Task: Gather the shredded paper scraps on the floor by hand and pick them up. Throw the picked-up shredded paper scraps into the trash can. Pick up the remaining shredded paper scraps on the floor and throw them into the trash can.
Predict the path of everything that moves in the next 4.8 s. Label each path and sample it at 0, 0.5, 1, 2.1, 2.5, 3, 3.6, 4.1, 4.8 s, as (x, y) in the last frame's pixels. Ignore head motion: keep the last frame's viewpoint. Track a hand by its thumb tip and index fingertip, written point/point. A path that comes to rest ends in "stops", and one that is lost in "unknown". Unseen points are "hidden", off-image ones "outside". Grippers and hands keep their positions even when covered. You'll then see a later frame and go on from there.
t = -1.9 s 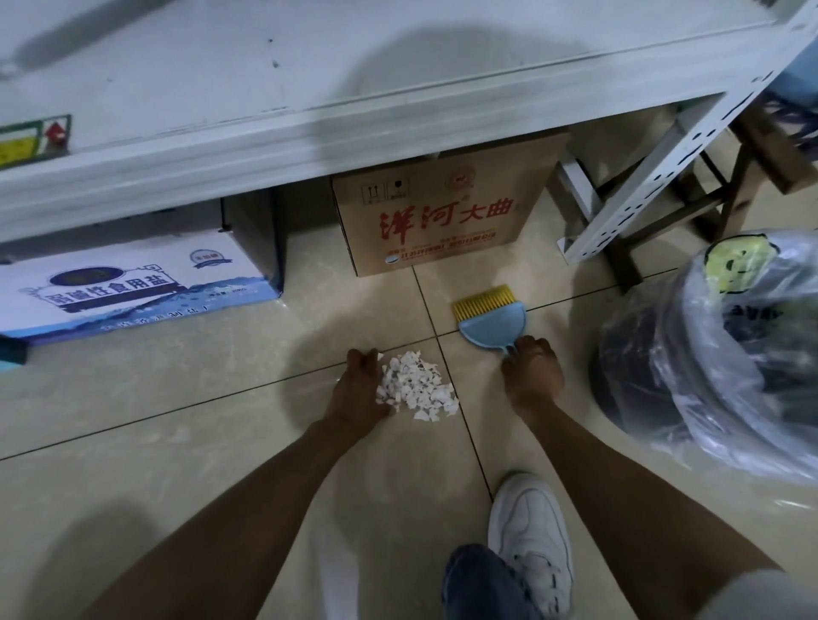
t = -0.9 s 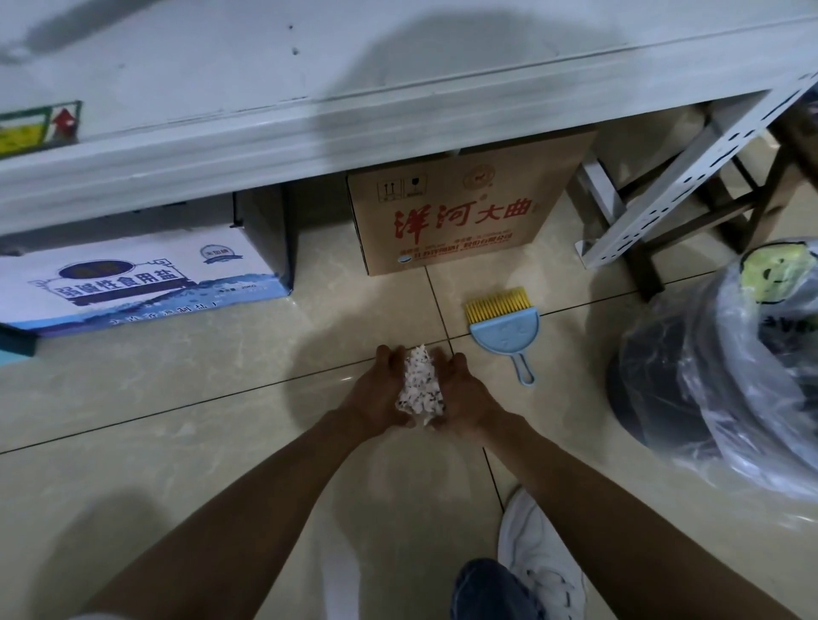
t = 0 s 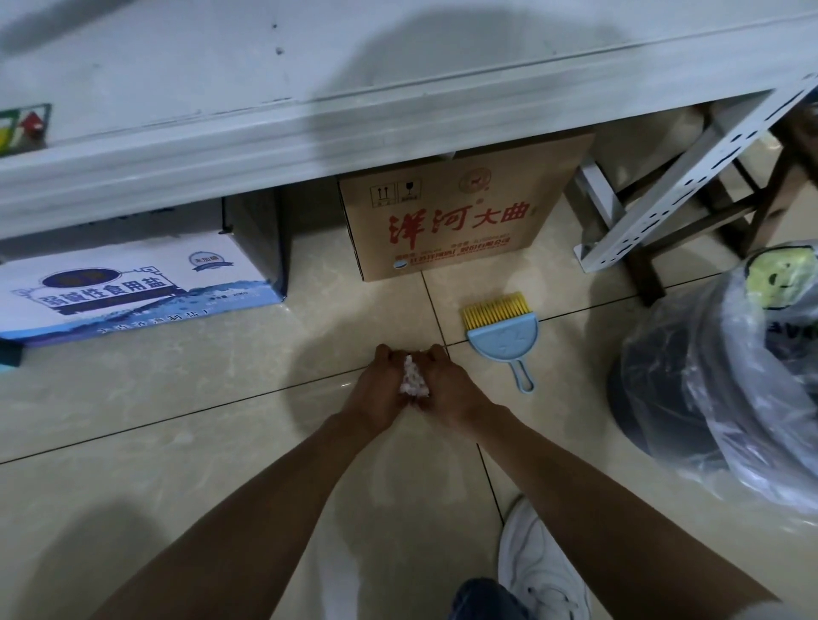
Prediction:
pile of white shredded paper scraps: (413, 378) (410, 366) (414, 335) outside (812, 370) (786, 396) (771, 385) stops
left hand: (408, 395)/(407, 372) (403, 370)/(404, 370) (406, 340)/(400, 341) outside outside outside outside (567, 285)/(590, 287) (357, 410)/(352, 397)
right hand: (411, 398)/(410, 362) (420, 362)/(415, 365) (423, 334)/(426, 333) outside outside outside outside (648, 257)/(644, 265) (428, 372)/(423, 364)

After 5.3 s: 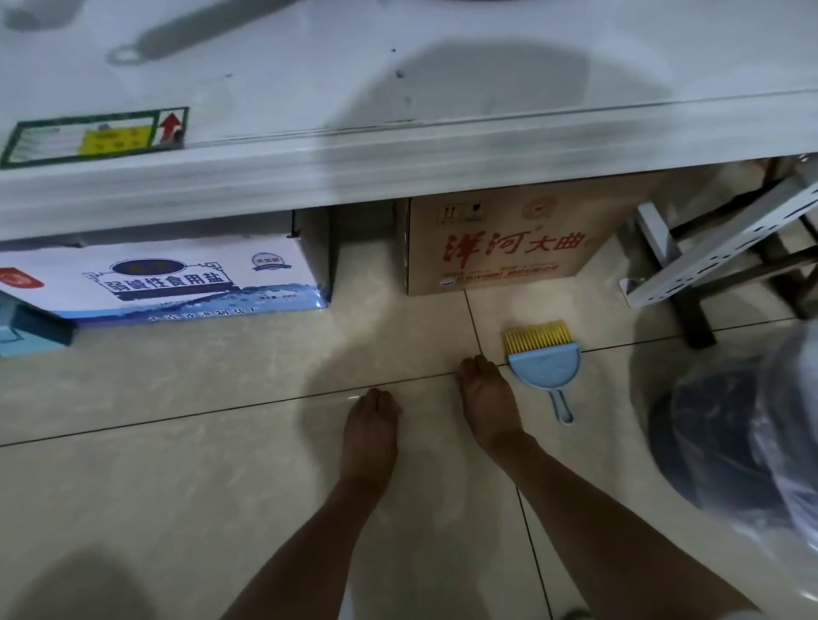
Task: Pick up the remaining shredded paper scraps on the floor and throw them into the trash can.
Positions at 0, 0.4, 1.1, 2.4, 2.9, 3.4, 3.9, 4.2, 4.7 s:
few tiny white paper scraps: (399, 410) hidden hidden (432, 408) (455, 388) (484, 363) hidden hidden hidden
left hand: (392, 420)/(390, 424) (426, 432)/(440, 396) (447, 430)/(452, 419) (437, 407)/(437, 410) (418, 435)/(423, 417) (482, 361)/(485, 363) outside outside outside
right hand: (474, 406)/(466, 389) (495, 395)/(489, 398) (483, 399)/(480, 403) (490, 395)/(485, 399) (495, 398)/(491, 401) (528, 368)/(519, 372) outside outside outside

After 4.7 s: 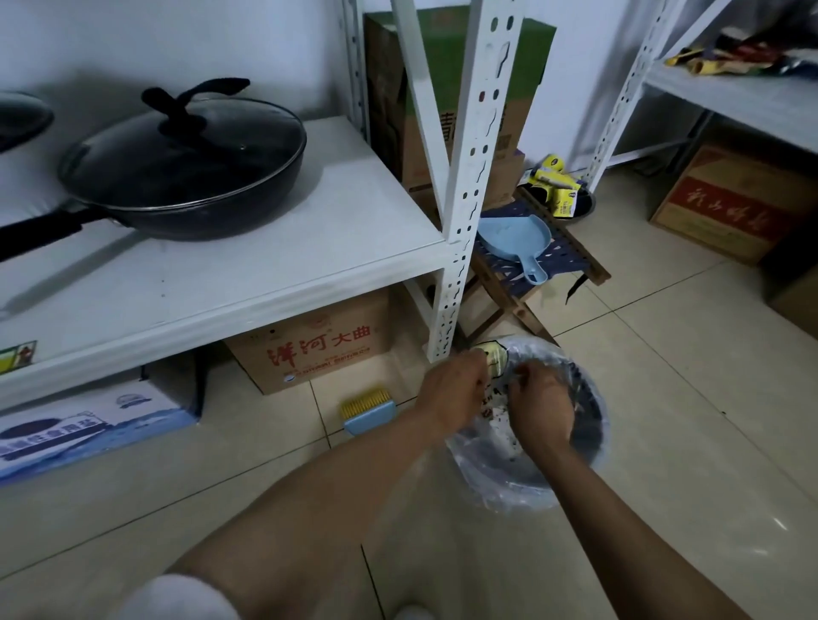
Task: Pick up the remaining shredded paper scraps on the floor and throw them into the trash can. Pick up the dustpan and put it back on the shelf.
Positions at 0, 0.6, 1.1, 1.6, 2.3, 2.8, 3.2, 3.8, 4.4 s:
small blue hand brush with yellow bristles: (369, 414) (369, 414) (369, 416) (371, 421) (368, 361) (512, 287) (531, 231) (518, 232) (517, 239)
left hand: (477, 379)/(481, 375) (345, 423)/(346, 417) (376, 442)/(378, 443) (369, 450)/(372, 447) (370, 399)/(375, 396) (503, 332)/(508, 330) (541, 285)/(553, 277) (531, 264)/(527, 254) (532, 275)/(534, 278)
right hand: (524, 374)/(518, 376) (387, 422)/(391, 416) (383, 440)/(391, 430) (380, 446)/(389, 440) (374, 387)/(379, 396) (515, 335)/(511, 325) (549, 275)/(542, 260) (537, 259)/(531, 260) (541, 273)/(538, 267)

